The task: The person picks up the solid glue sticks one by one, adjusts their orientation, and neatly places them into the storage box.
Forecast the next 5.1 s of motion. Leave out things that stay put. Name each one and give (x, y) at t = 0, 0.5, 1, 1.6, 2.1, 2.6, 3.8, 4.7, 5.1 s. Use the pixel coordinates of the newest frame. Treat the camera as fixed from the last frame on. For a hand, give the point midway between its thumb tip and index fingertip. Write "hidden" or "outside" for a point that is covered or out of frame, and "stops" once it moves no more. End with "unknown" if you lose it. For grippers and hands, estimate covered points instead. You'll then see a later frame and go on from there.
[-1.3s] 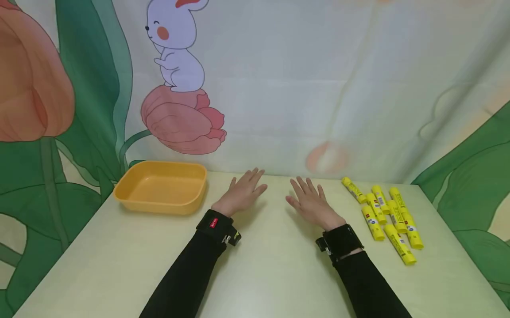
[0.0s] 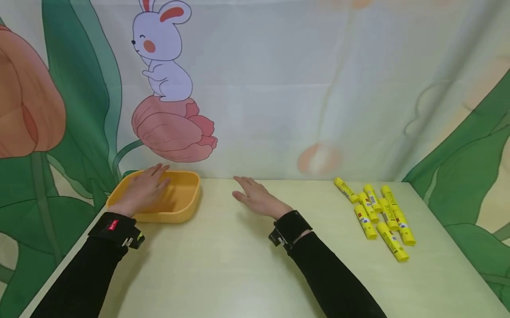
orange plastic storage box: (155, 197) (155, 197) (155, 197) (166, 199) (169, 197) (205, 196) (267, 213) stops
left hand: (173, 173) (139, 175) (132, 179) (136, 186) (139, 184) (172, 181) (225, 199) stops
right hand: (234, 183) (222, 181) (207, 183) (206, 190) (210, 188) (246, 186) (305, 202) (305, 206) (318, 197)

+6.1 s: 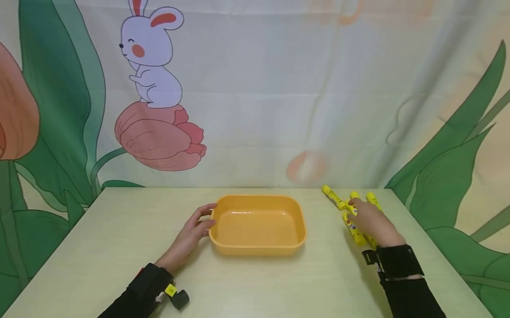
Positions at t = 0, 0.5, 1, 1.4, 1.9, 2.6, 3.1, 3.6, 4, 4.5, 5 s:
yellow glue stick: (354, 228) (350, 228) (348, 230) (347, 232) (347, 232) (341, 223) (336, 218) (330, 217) (325, 217) (317, 217) (311, 214)
right hand: (345, 209) (342, 217) (341, 220) (338, 223) (337, 223) (330, 211) (326, 206) (321, 205) (314, 204) (307, 203) (302, 201)

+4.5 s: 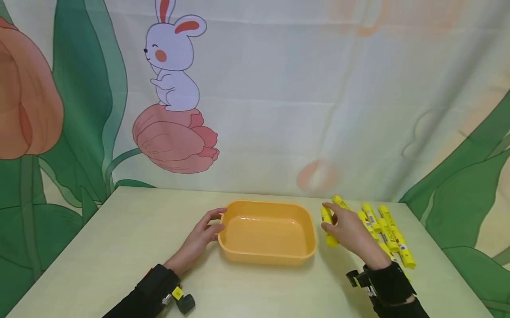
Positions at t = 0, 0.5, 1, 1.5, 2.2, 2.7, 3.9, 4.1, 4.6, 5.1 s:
yellow glue stick: (329, 227) (323, 223) (320, 222) (313, 223) (306, 221) (304, 225) hidden hidden (299, 239) (300, 239)
right hand: (318, 212) (313, 209) (308, 208) (301, 211) (295, 210) (294, 214) (292, 222) stops

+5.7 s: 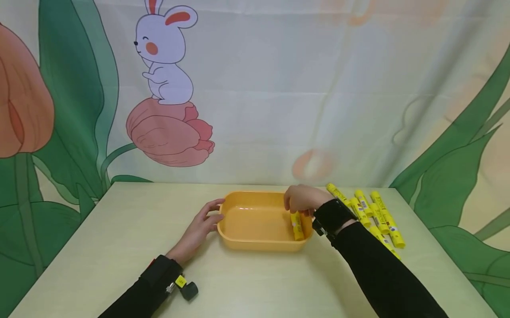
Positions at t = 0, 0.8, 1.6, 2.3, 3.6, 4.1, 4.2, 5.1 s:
yellow glue stick: (394, 230) (394, 230) (394, 230) (394, 230) (394, 230) (399, 235) (399, 234) (400, 220)
right hand: (287, 210) (310, 194) (332, 192) (382, 196) (387, 216) (390, 218) (390, 219) (389, 209)

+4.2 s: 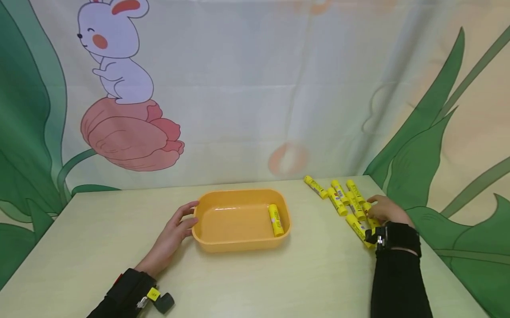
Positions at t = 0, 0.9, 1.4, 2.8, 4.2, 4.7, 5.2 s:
yellow glue stick: (374, 222) (373, 208) (349, 196) (290, 201) (276, 203) (270, 203) (269, 207)
right hand: (366, 206) (364, 197) (338, 184) (281, 190) (269, 191) (262, 193) (261, 197)

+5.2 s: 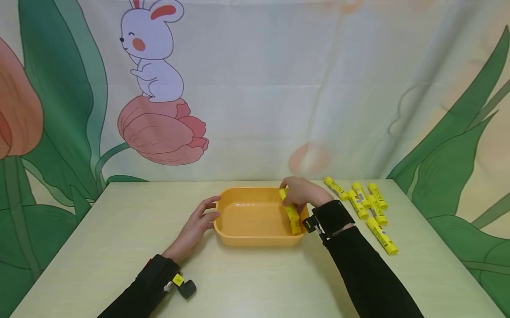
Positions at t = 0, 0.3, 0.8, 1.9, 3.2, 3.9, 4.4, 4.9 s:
yellow glue stick: (288, 206) (288, 207) (288, 212) (286, 221) stops
right hand: (280, 195) (280, 197) (281, 204) (280, 213) (278, 202) (288, 189) (293, 186) (307, 182)

